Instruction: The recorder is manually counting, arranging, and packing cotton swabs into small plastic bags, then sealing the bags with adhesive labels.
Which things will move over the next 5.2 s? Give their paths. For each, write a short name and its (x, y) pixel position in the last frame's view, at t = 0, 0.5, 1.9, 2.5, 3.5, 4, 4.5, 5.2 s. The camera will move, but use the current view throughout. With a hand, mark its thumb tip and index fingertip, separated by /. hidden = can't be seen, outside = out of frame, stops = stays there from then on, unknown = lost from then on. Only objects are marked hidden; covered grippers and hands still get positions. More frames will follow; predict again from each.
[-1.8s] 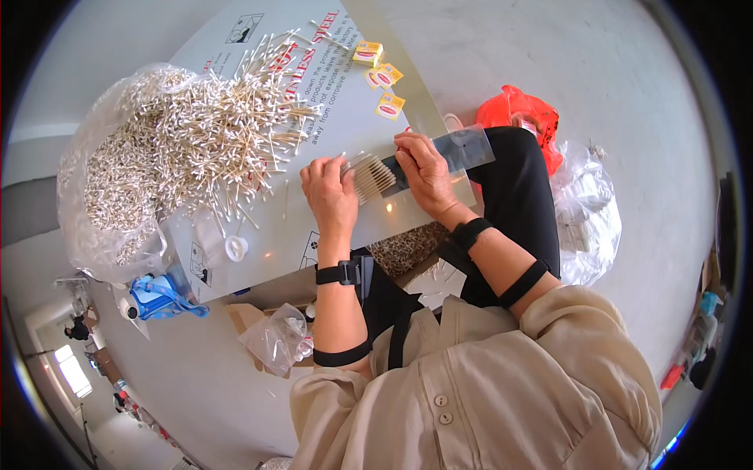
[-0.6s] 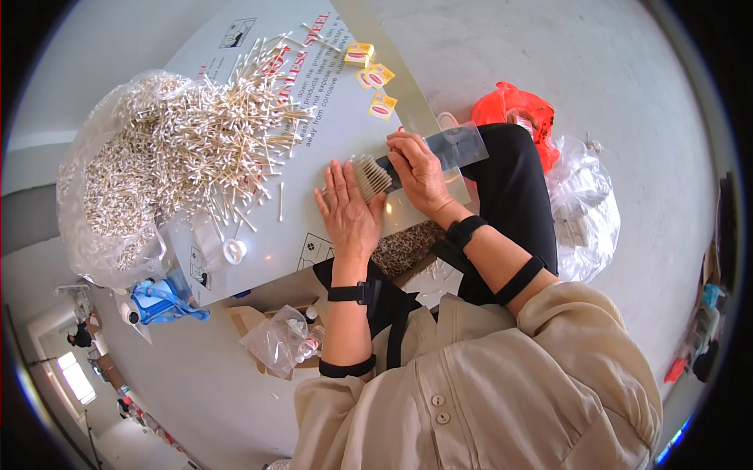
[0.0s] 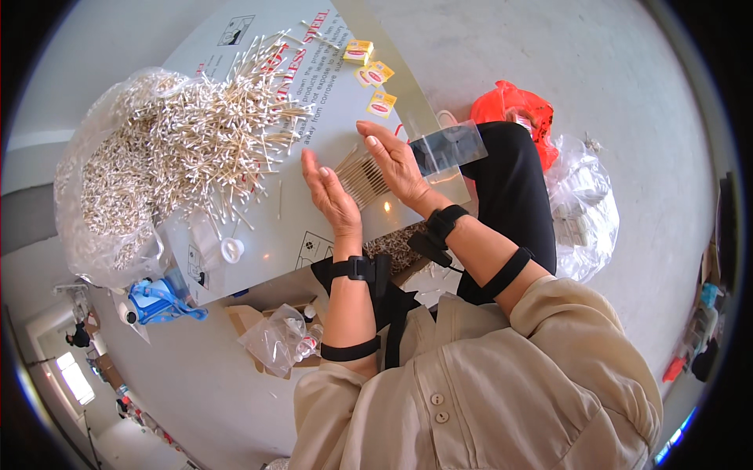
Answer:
left hand: (322, 168)/(306, 151) (340, 151)/(335, 136) (344, 183)/(310, 167) (332, 166)/(321, 144) (384, 191)/(345, 157) (365, 186)/(318, 162) (342, 160)/(318, 142) (398, 203)/(363, 164)
right hand: (367, 138)/(359, 127) (353, 134)/(348, 122) (359, 134)/(349, 126) (373, 147)/(369, 133) (396, 140)/(381, 130) (389, 144)/(378, 129) (366, 151)/(365, 133) (403, 173)/(402, 168)

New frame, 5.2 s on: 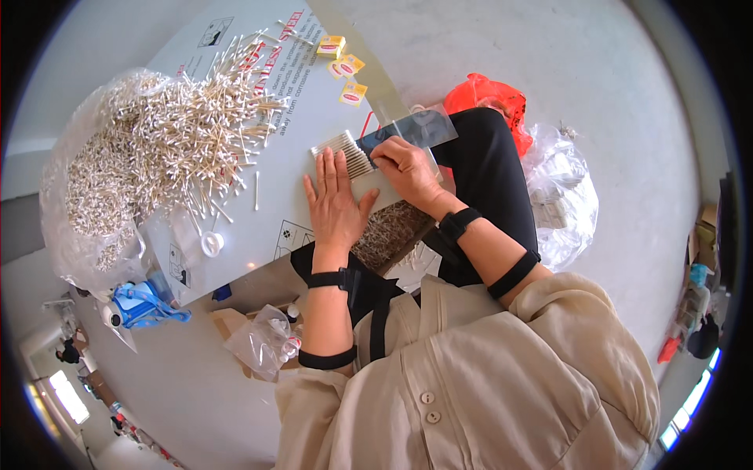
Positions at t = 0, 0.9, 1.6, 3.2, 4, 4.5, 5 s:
bundle of cotton swabs: (344, 157) (343, 159) (344, 157) (349, 164) (355, 165) (359, 162) (365, 158)
small bunch of a few cotton swabs: hidden hidden hidden (331, 142) (324, 128) stops
right hand: (378, 160)/(377, 156) (374, 164)/(374, 162) (369, 159)/(369, 156) (358, 144)/(358, 143) (377, 182)/(356, 155) (381, 167)/(359, 149) (409, 143)/(408, 139)

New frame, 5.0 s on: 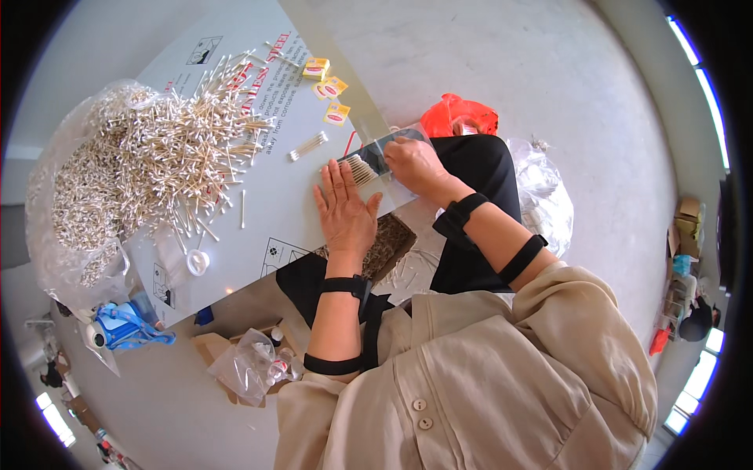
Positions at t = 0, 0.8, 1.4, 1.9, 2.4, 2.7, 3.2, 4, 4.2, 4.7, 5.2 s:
bundle of cotton swabs: (346, 177) (355, 171) (369, 162) (372, 157) (368, 163) (368, 163) (379, 158) (384, 157) stops
right hand: (387, 161)/(387, 157) (379, 161)/(381, 156) (381, 158)/(386, 156) (375, 157)/(383, 157) (408, 137)/(408, 148) (397, 138)/(396, 146) (395, 139)/(393, 148) (394, 148)/(393, 153) (392, 151)/(392, 150) (393, 143)/(390, 146) (390, 142)/(391, 145)

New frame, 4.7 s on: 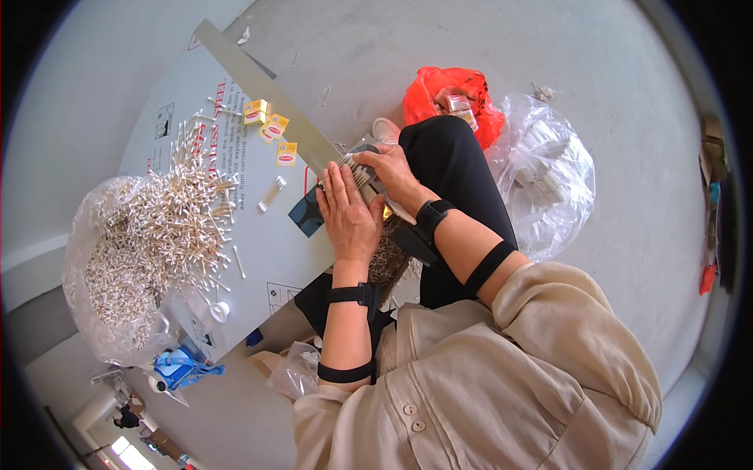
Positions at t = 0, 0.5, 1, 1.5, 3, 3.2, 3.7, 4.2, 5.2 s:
bundle of cotton swabs: (355, 173) (352, 174) (353, 174) (347, 179) (355, 174) (351, 180) (346, 178) (345, 182) (342, 185)
small clear plastic bag: (362, 161) (359, 164) (358, 168) (358, 170) (358, 170) (356, 172) (355, 170) (352, 176) (348, 179)
left hand: (382, 194)/(343, 166) (351, 182)/(340, 168) (341, 174)/(340, 172) (331, 180)/(332, 173) (342, 171)/(338, 171) (335, 168)/(335, 166) (353, 183)/(327, 161) (325, 199)/(313, 182) (318, 187)/(315, 183)

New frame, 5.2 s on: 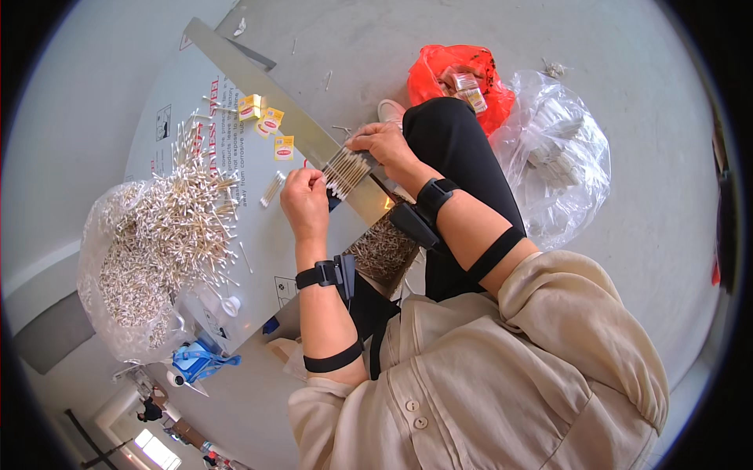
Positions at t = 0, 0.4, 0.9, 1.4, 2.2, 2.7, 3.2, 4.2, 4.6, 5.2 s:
bundle of cotton swabs: (345, 174) (344, 172) (345, 171) (345, 171) (346, 169) (350, 161) (350, 158) (347, 170) stops
small clear plastic bag: (351, 168) (351, 165) (351, 165) (352, 164) (353, 162) (358, 153) (358, 152) (352, 165) stops
left hand: (320, 178)/(317, 174) (308, 181)/(289, 168) (339, 186)/(301, 168) (342, 200)/(305, 180) (318, 179)/(293, 166) (388, 193)/(347, 165) (388, 194)/(348, 163) (304, 186)/(290, 168) (314, 183)/(290, 167) (339, 195)/(305, 181)
right hand: (346, 143)/(346, 143) (347, 137)/(349, 143) (347, 140)/(351, 144) (358, 147)/(365, 154) (355, 147)/(366, 156) (369, 156)/(372, 163) (365, 159)/(365, 162) (354, 142)/(356, 156) (354, 143)/(358, 158) (359, 136)/(359, 150)

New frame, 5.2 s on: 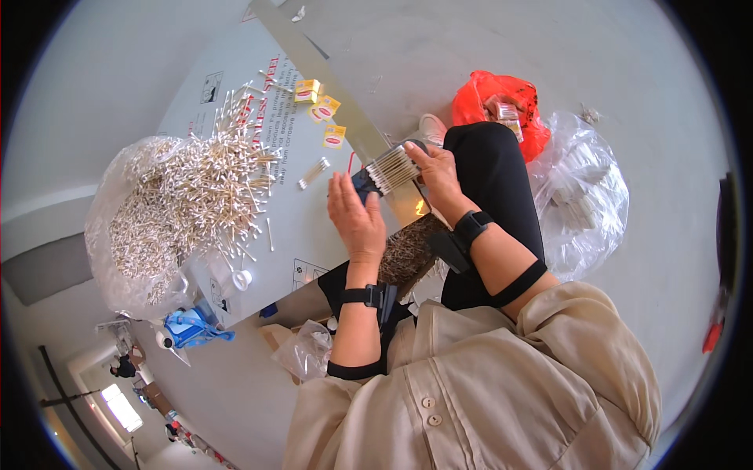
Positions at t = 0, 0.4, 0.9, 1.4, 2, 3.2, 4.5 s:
yellow paper label: (333, 136) (336, 136) (351, 159) (366, 187) (380, 179) (388, 172) (389, 171)
left hand: (376, 194)/(346, 173) (331, 149)/(315, 143) (353, 159)/(343, 159) (366, 186)/(363, 195) (369, 180)/(369, 185) (369, 172)/(366, 173) (387, 196)/(349, 173)
right hand: (406, 142)/(404, 155) (411, 142)/(408, 155) (397, 153)/(401, 157) (398, 155)/(400, 158) (398, 154)/(399, 158) (398, 153)/(398, 157) (404, 145)/(404, 155)

